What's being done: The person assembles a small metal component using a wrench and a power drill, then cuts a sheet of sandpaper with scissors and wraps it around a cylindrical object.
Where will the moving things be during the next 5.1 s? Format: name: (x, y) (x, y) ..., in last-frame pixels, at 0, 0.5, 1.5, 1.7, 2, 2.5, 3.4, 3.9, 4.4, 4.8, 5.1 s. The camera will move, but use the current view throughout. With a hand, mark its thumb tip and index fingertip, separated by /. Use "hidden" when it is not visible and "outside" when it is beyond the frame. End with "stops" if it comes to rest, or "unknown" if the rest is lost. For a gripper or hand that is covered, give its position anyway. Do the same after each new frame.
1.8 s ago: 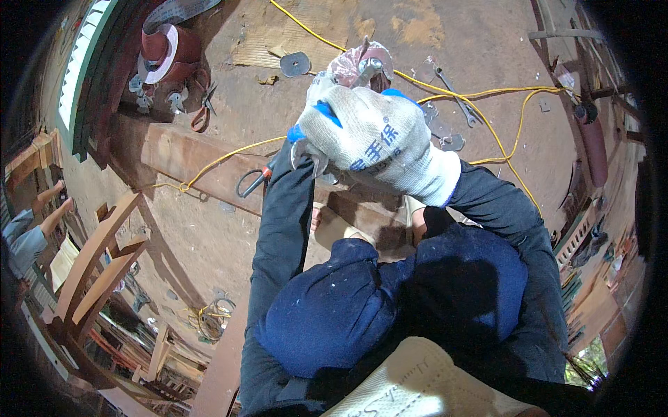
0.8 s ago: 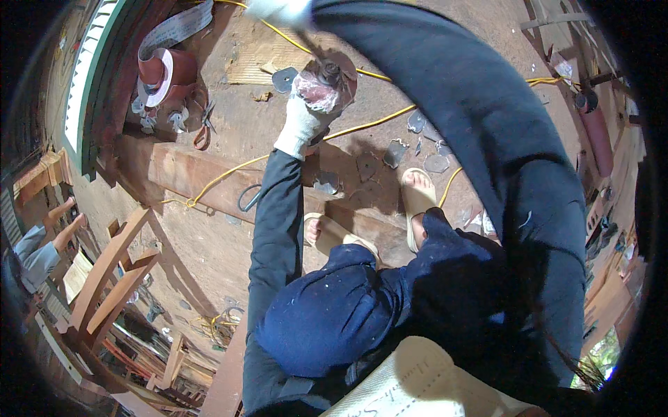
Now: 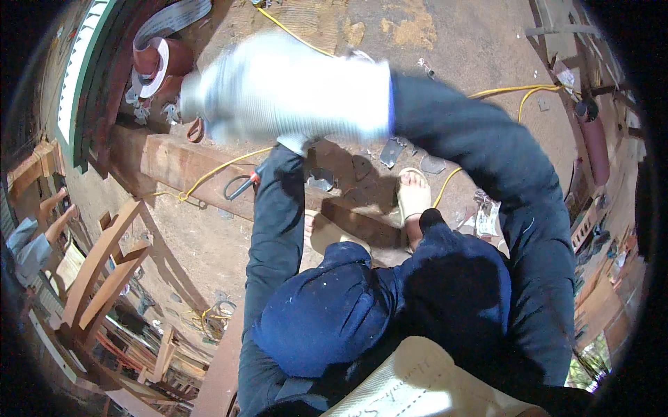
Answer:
silver combination wrench: (377, 51) (368, 47) (221, 109) stops
worn pink sanding flap bundle: (345, 94) (334, 88) (365, 95) (364, 92) (369, 91) (365, 98) (372, 97) (354, 91) (380, 97) (455, 53) (457, 56)
red power drill: (255, 172) (250, 179) (280, 148) (279, 146) (278, 147) (283, 144) (281, 147) (260, 179) (279, 150) (259, 186) (258, 184)
left hand: (336, 101)/(331, 84) (341, 103)/(329, 71) (365, 124)/(355, 97) (367, 122)/(356, 91) (363, 119)/(348, 102) (366, 120)/(355, 100) (359, 119)/(346, 107) (352, 115)/(339, 89) (363, 121)/(348, 117) (357, 107)/(349, 104) (349, 106)/(343, 100)
right hand: (216, 124)/(205, 105) (370, 3)/outside (357, 135)/(360, 92) (359, 116)/(361, 84) (377, 108)/(372, 84) (369, 119)/(370, 89) (382, 69)/(387, 66) (370, 86)/(359, 87) (384, 97)/(367, 83) (431, 68)/(416, 41) (448, 56)/(432, 56)

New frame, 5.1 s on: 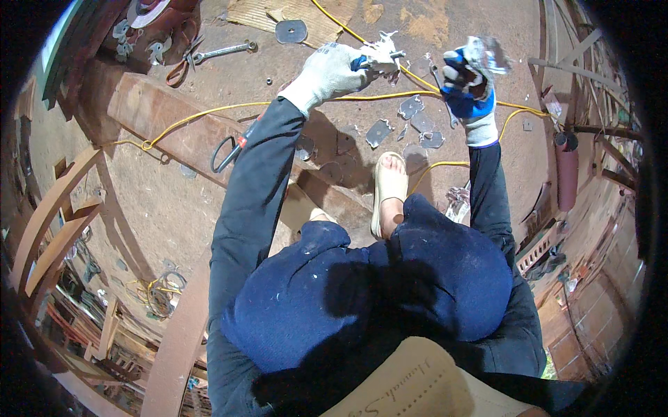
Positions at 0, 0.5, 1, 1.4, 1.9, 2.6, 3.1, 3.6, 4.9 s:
worn pink sanding flap bundle: (480, 63) (423, 23) stops
frayed white sandpaper scrap: (381, 56) (373, 60) (390, 64) (472, 38) (416, 20) stops
red power drill: (248, 133) (247, 136) (245, 138) (244, 138) (241, 141) (245, 144) (288, 116) (270, 84) (295, 119)
left hand: (368, 74)/(361, 69) (367, 76)/(365, 69) (374, 77)/(366, 73) (376, 71)/(354, 78) (377, 76)/(360, 79) (376, 70)/(362, 79) (377, 74)/(373, 63) (232, 52)/(226, 49) (240, 141)/(243, 139)
right hand: (475, 59)/(462, 54) (416, 69)/(417, 38) (418, 74)/(427, 58) (499, 57)/(497, 48) (445, 47)/(439, 40) (402, 49)/(385, 47) (401, 84)/(390, 80) (388, 84)/(378, 77) (328, 134)/(332, 104)

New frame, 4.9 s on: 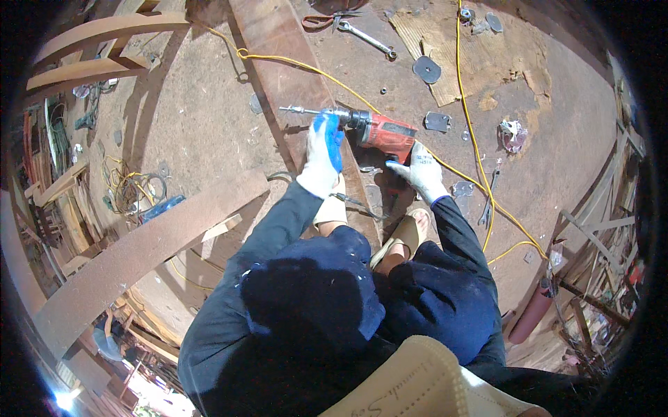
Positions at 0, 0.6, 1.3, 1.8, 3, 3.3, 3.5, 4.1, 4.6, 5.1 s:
long maroon sandpaper roll: outside outside outside (528, 7) (57, 247) hidden hidden hidden hidden hidden
left hand: (331, 116)/(333, 117) (358, 6)/outside outside (320, 9)/(319, 7) (271, 92)/(282, 98) (42, 165)/(30, 143) unknown
right hand: (392, 164)/(409, 143) (447, 175)/(461, 169) (445, 239)/(453, 234) (450, 168)/(477, 137) unknown

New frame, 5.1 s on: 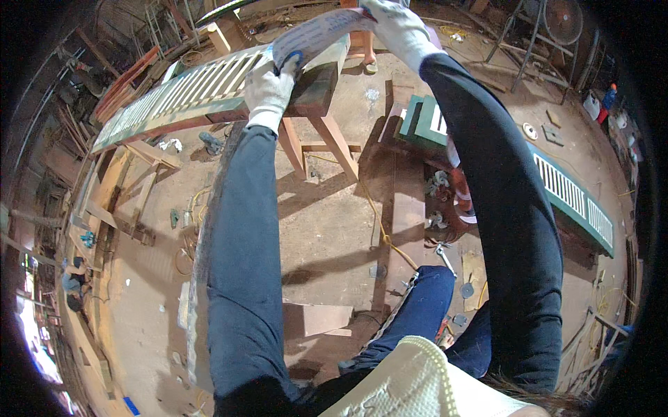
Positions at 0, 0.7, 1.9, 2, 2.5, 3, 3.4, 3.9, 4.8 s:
long maroon sandpaper roll: (324, 31) (297, 37) (305, 34) (286, 43) (303, 35) (297, 46) (302, 49) (511, 221) (494, 334)
left hand: (296, 58)/(279, 57) (273, 59)/(257, 68) (280, 55)/(268, 65) (277, 57)/(267, 68) (281, 64)/(273, 63) (273, 68)/(270, 63) (284, 66)/(271, 58) (272, 60)/(253, 53) (510, 332)/(509, 330)
right hand: (366, 16)/(369, 7) (323, 28)/(312, 24) (325, 28)/(323, 26) (321, 23)/(320, 21) (326, 22)/(324, 19) (324, 27)/(318, 24) (340, 20)/(335, 18) (525, 203)/(524, 199) (505, 336)/(507, 325)

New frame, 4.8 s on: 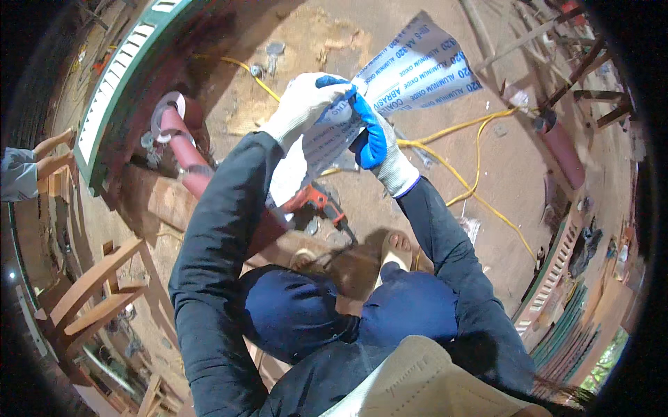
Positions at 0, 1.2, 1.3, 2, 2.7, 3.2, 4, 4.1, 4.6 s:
long maroon sandpaper roll: (339, 123) (302, 169) (291, 162) (171, 271) (203, 261) (299, 167) (313, 202) (314, 200) (295, 188)
red-handled scissors: hidden hidden hidden hidden hidden (409, 166) (403, 191) (406, 190) (357, 226)
left hand: (346, 90)/(346, 89) (287, 154)/(287, 154) (274, 147)/(276, 150) (168, 299)/(168, 298) (204, 300)/(206, 299) (263, 193)/(259, 183) (290, 197)/(291, 194) (293, 195)/(293, 193) (273, 184)/(274, 181)
right hand: (356, 100)/(338, 90) (425, 189)/(430, 186) (425, 188)/(429, 184) (264, 179)/(263, 171) (232, 152)/(233, 146) (403, 187)/(410, 162) (409, 189)/(416, 181) (411, 196)/(416, 192) (366, 218)/(359, 233)

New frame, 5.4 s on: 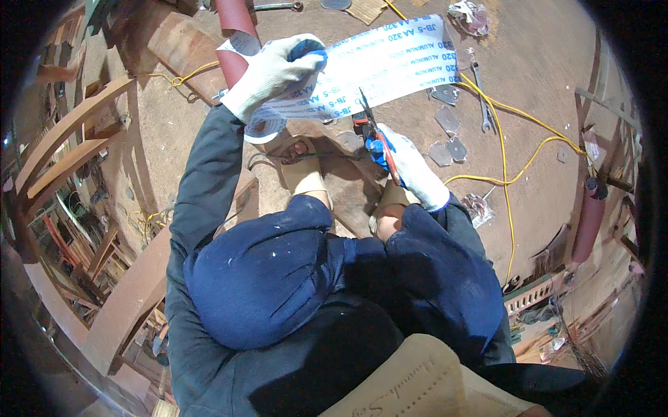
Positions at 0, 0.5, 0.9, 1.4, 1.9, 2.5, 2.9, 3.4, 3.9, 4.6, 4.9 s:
long maroon sandpaper roll: (350, 75) (344, 75) (349, 82) (362, 92) (372, 86) (319, 111) (293, 47) (376, 56) (345, 50) (352, 53) (364, 58)
short maroon sandpaper piece: hidden hidden hidden hidden hidden (457, 193) (502, 164) (413, 60) (376, 57) (381, 60) (396, 63)
red-handled scissors: (380, 137) (374, 136) (386, 135) (454, 133) (454, 133) (454, 133) (454, 133) (454, 133) hidden hidden hidden
left hand: (318, 61)/(321, 55) (320, 62)/(322, 54) (313, 88)/(326, 80) (334, 93)/(338, 88) (373, 127)/(390, 95) (344, 199)/(355, 182) (254, 56)/(252, 42) (367, 102)/(368, 72) (350, 61)/(349, 52) (362, 74)/(367, 47) (351, 66)/(347, 78)
right hand: (376, 148)/(372, 128) (373, 149)/(369, 135) (383, 145)/(379, 137) (405, 140)/(406, 121) (400, 113)/(390, 127) (411, 201)/(400, 183) (508, 171)/(505, 161) (404, 119)/(410, 120) (380, 116)/(396, 101) (402, 64)/(419, 56) (419, 63)/(434, 53)

